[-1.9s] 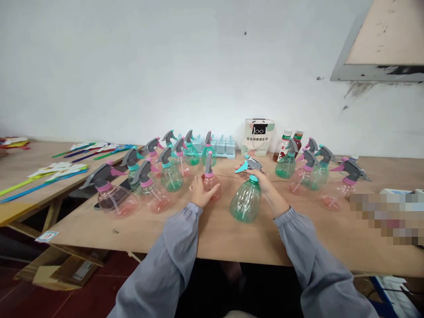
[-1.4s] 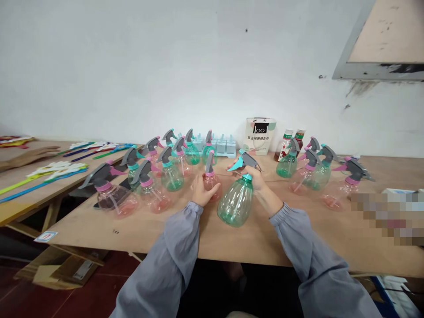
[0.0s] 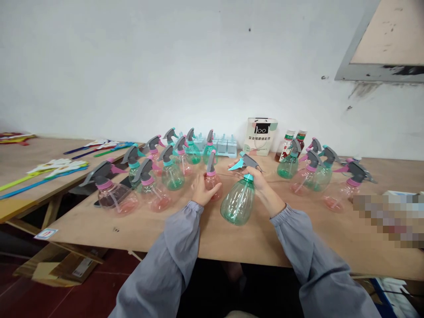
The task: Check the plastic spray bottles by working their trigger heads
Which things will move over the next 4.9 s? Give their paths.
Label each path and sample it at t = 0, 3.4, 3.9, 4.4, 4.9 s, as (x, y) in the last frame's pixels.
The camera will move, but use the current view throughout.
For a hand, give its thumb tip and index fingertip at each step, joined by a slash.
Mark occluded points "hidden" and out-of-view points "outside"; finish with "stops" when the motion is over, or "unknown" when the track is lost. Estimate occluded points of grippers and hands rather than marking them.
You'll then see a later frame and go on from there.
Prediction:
green spray bottle with teal collar: (240, 194) (319, 191) stops
pink spray bottle with pink collar: (212, 181) (249, 194) (242, 187) (238, 187) (237, 190)
green spray bottle with pink collar: (210, 147) (213, 151) (209, 175) (208, 182) (208, 183)
left hand: (220, 184)/(209, 174) (217, 148)/(212, 145) (212, 172)/(208, 170) (212, 177)/(208, 169) (215, 179)/(208, 167)

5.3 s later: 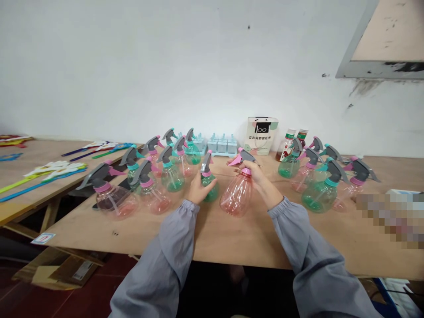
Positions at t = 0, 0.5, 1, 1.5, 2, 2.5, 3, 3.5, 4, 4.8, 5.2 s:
pink spray bottle with pink collar: (238, 189) (240, 187) (249, 180) (263, 172) (270, 164) stops
green spray bottle with pink collar: (209, 184) (208, 184) (209, 184) (210, 185) (210, 185) (210, 185) (236, 191) (239, 195) (245, 200) (244, 209) (246, 209)
pink spray bottle with pink collar: (154, 193) (154, 193) (154, 193) (154, 193) (154, 193) (154, 193) (154, 193) (154, 193) (194, 190) (209, 182) (211, 183)
left hand: (215, 179)/(207, 167) (215, 179)/(207, 168) (216, 180)/(209, 169) (216, 180)/(209, 171) (216, 181)/(209, 170) (216, 181)/(209, 169) (243, 203)/(236, 180) (150, 177)/(127, 173) (198, 178)/(193, 178) (213, 174)/(210, 174) (216, 175)/(213, 174)
right hand: (238, 166)/(235, 164) (240, 165)/(237, 162) (247, 159)/(245, 157) (256, 167)/(264, 159) (260, 167)/(279, 161) (262, 165)/(280, 162) (228, 177)/(236, 159) (232, 178)/(235, 162) (245, 171)/(241, 166) (247, 181)/(243, 177) (247, 181)/(244, 177)

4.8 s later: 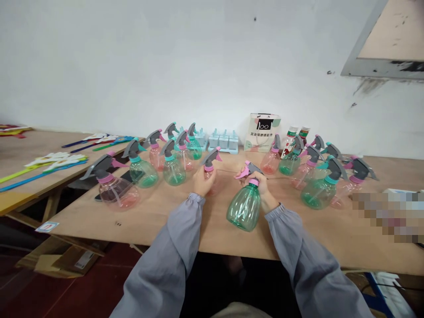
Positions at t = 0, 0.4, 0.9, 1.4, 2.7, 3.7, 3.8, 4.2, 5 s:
green spray bottle with pink collar: (245, 203) (246, 203) (249, 201) (246, 198) (284, 186) (282, 172) stops
pink spray bottle with pink collar: (210, 177) (213, 177) (213, 178) (213, 177) (213, 177) (225, 179) (231, 180) (245, 187) (252, 188)
green spray bottle with teal collar: (173, 167) (173, 167) (173, 167) (173, 167) (173, 167) (173, 167) (173, 167) (173, 167) (219, 178)
left hand: (214, 169)/(211, 169) (217, 171)/(214, 170) (218, 171)/(215, 170) (218, 172)/(215, 170) (218, 171)/(215, 170) (227, 176)/(225, 170) (235, 181)/(232, 172) (198, 165)/(189, 157) (225, 177)/(217, 168)
right hand: (248, 177)/(245, 173) (248, 177)/(245, 173) (254, 174)/(250, 170) (252, 173)/(248, 169) (274, 183)/(290, 175) (254, 179)/(263, 165) (239, 175)/(251, 157) (241, 169)/(250, 153) (255, 167)/(253, 163)

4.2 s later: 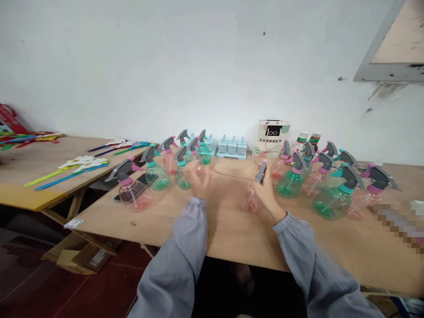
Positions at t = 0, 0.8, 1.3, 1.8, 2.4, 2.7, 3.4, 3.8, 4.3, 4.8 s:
pink spray bottle with pink collar: (254, 193) (262, 194) (264, 202) (262, 202) (260, 202) (261, 203) (300, 204) (302, 201) (302, 194) (302, 194)
green spray bottle with teal collar: (182, 172) (228, 184) (224, 183) (225, 183) (225, 184) (225, 184) (224, 184) (224, 184) (225, 184) (245, 191)
left hand: (209, 170)/(200, 162) (234, 183)/(227, 173) (231, 182)/(224, 174) (231, 182)/(224, 173) (231, 182)/(224, 173) (231, 182)/(224, 173) (231, 182)/(225, 173) (231, 182)/(224, 173) (231, 183)/(224, 174) (251, 205)/(243, 184)
right hand: (250, 176)/(259, 160) (264, 174)/(262, 170) (270, 176)/(269, 173) (271, 177)/(268, 174) (269, 177)/(266, 176) (268, 178)/(267, 176) (304, 179)/(304, 181) (307, 174)/(307, 176) (301, 180)/(331, 168) (242, 184)/(254, 168)

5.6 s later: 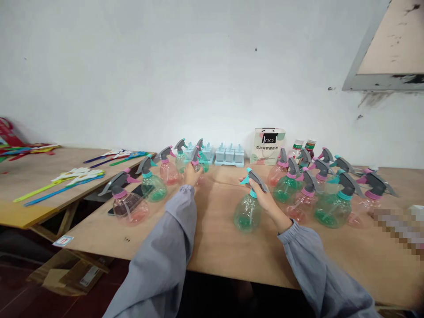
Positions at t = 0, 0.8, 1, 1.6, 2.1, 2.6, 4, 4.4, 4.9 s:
green spray bottle with teal collar: (248, 208) (250, 211) (248, 213) (245, 214) (245, 216) (248, 211) (256, 172) (258, 171) (258, 169)
pink spray bottle with pink collar: (196, 170) (214, 190) stops
left hand: (203, 167)/(197, 165) (221, 192)/(213, 180) stops
right hand: (249, 177)/(243, 178) (259, 187)/(257, 182) (257, 188)/(253, 182) (254, 188)/(252, 182) (254, 189)/(252, 185) (258, 186)/(256, 183) (252, 180)/(263, 174) (251, 179)/(264, 172) (249, 173)/(265, 170)

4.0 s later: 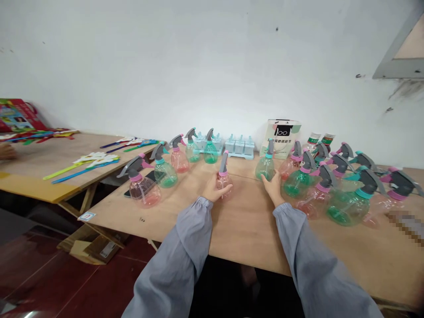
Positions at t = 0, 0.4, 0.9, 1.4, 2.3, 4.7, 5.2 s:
green spray bottle with teal collar: (266, 165) (269, 164) (269, 162) (269, 157) stops
pink spray bottle with pink collar: (223, 181) (223, 181) (223, 182) (233, 183) (250, 190) (247, 192) (258, 189)
green spray bottle with teal collar: (210, 149) (210, 149) (210, 149) (210, 149) hidden (214, 186) (214, 186)
left hand: (231, 186)/(224, 174) (231, 186)/(224, 174) (231, 186)/(223, 174) (238, 188)/(233, 176) unknown
right hand: (261, 174)/(273, 169) (261, 172)/(275, 166) (259, 166)/(276, 165) (243, 176)/(255, 161) (245, 173)/(242, 168) (251, 169)/(247, 168) (257, 165)/(256, 163)

